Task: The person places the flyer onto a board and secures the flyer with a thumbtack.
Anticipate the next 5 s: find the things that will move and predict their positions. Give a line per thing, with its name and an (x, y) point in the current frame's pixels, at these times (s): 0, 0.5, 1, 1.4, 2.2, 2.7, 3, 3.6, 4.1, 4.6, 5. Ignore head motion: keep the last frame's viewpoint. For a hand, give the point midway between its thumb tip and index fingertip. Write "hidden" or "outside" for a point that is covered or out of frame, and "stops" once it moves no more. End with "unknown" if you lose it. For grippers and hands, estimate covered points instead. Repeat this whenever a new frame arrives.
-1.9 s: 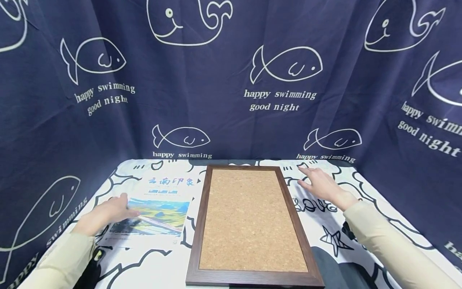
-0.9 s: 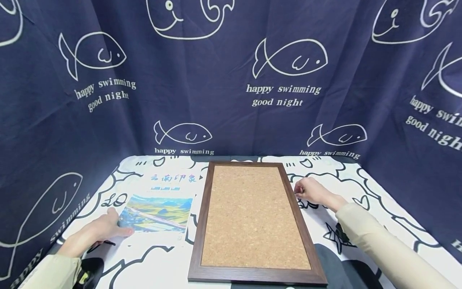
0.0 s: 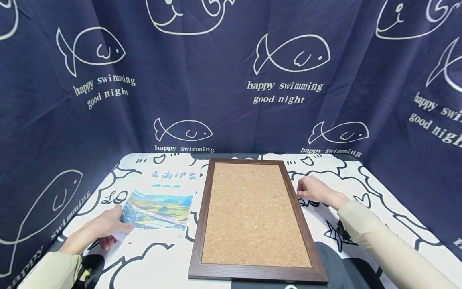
landscape travel flyer: (161, 200) (161, 200) (161, 200) (161, 200) (161, 199) (161, 199) (161, 199) (161, 200) (162, 199) (163, 190) (163, 173)
left hand: (129, 225) (130, 225) (130, 224) (130, 224) (130, 223) (131, 224) (130, 224) (130, 224) (129, 219) (136, 204) (137, 192)

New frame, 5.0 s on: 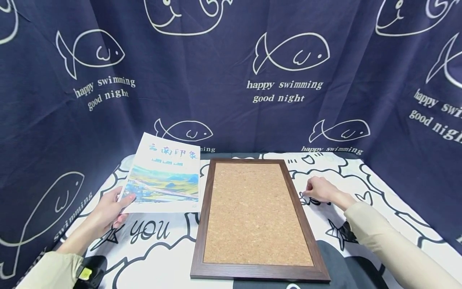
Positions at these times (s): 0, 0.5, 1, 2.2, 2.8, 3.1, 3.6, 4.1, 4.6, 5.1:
landscape travel flyer: (164, 173) (192, 168) (222, 178) (250, 200) (251, 202) stops
small thumbtack: (302, 194) (302, 193) (306, 193) hidden hidden hidden hidden (309, 195) (300, 181) (281, 166)
left hand: (139, 193) (166, 189) (199, 196) (230, 211) (231, 216) (232, 216) (231, 217) (224, 218) (231, 212) (233, 214)
right hand: (311, 195) (310, 194) (312, 194) (315, 196) (315, 196) (315, 196) (314, 196) (315, 191) (306, 181) (288, 165)

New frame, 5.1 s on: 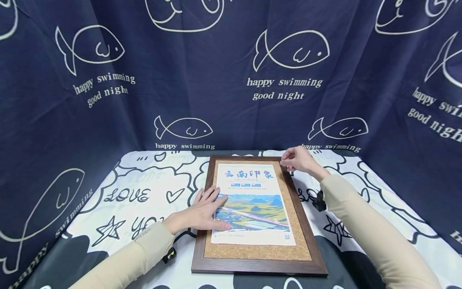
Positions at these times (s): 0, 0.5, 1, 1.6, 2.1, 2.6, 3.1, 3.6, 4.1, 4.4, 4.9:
small thumbtack: (281, 164) (264, 158) (253, 162) (247, 164) (246, 167) (246, 167) (246, 166) (247, 163) (246, 165) hidden hidden
right hand: (287, 163) (270, 157) (259, 160) (251, 165) stops

